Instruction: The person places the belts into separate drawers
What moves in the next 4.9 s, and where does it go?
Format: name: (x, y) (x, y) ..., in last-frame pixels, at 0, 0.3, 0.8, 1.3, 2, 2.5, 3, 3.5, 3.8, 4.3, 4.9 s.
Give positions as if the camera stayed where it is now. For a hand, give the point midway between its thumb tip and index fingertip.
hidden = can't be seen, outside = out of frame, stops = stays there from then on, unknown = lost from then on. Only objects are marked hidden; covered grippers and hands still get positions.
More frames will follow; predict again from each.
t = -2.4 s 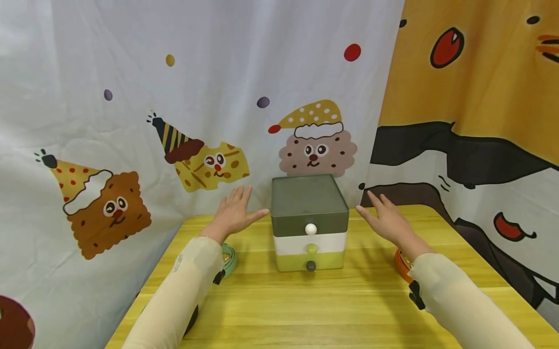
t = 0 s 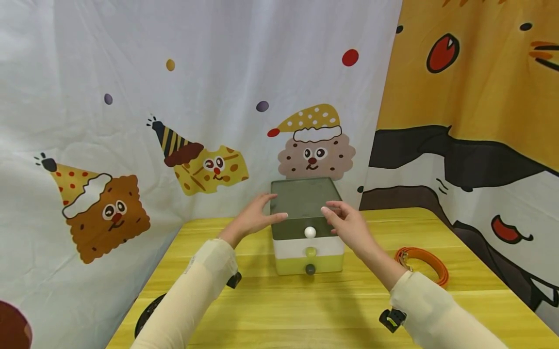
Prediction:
right hand: (326, 207) (322, 216) (315, 227) (310, 232) (311, 229) (311, 225) (310, 226) (312, 226) (312, 228) (314, 229) (314, 234)

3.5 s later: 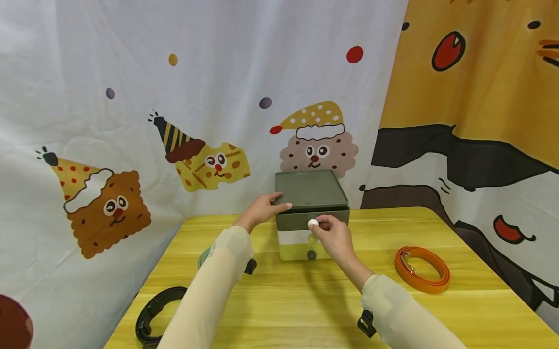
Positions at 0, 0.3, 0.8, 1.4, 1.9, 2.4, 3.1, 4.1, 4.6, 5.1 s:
right hand: (314, 224) (314, 226) (316, 228) (316, 233) (318, 234) (318, 236) (319, 240) (321, 244) stops

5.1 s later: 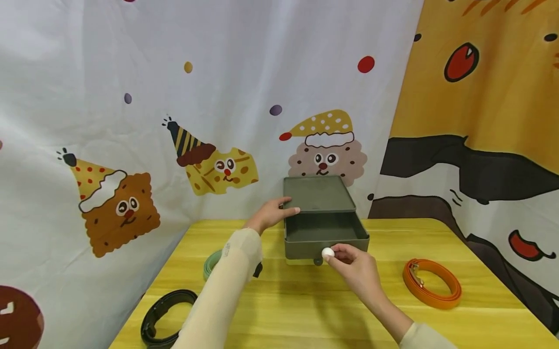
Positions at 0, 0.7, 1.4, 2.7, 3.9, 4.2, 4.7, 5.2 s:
right hand: (328, 255) (328, 258) (339, 258) (410, 258) (455, 269) (461, 276) (454, 282) (452, 292)

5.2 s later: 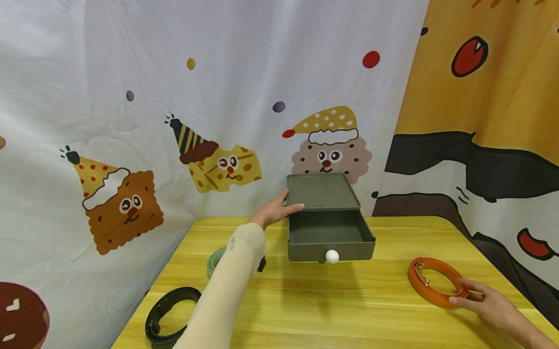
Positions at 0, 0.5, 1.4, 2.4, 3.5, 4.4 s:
coiled orange belt: (438, 282) (438, 282) (436, 279) (416, 262) (406, 231) (392, 211)
right hand: (458, 291) (454, 298) (452, 295) (434, 276) (424, 247) (411, 224)

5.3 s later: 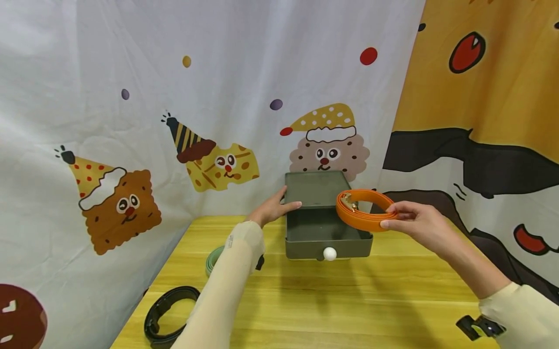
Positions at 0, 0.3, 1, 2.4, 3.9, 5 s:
coiled orange belt: (367, 209) (358, 213) (340, 218) (328, 225) (323, 224) (322, 226)
right hand: (386, 220) (377, 223) (360, 227) (345, 230) (332, 228) (336, 220)

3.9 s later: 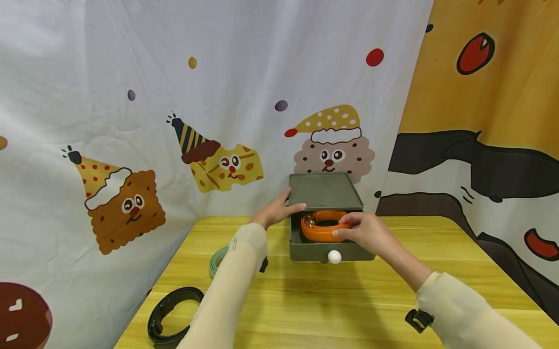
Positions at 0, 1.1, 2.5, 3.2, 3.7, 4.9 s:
right hand: (337, 230) (341, 222) (349, 242) (345, 254) (340, 259) (337, 257)

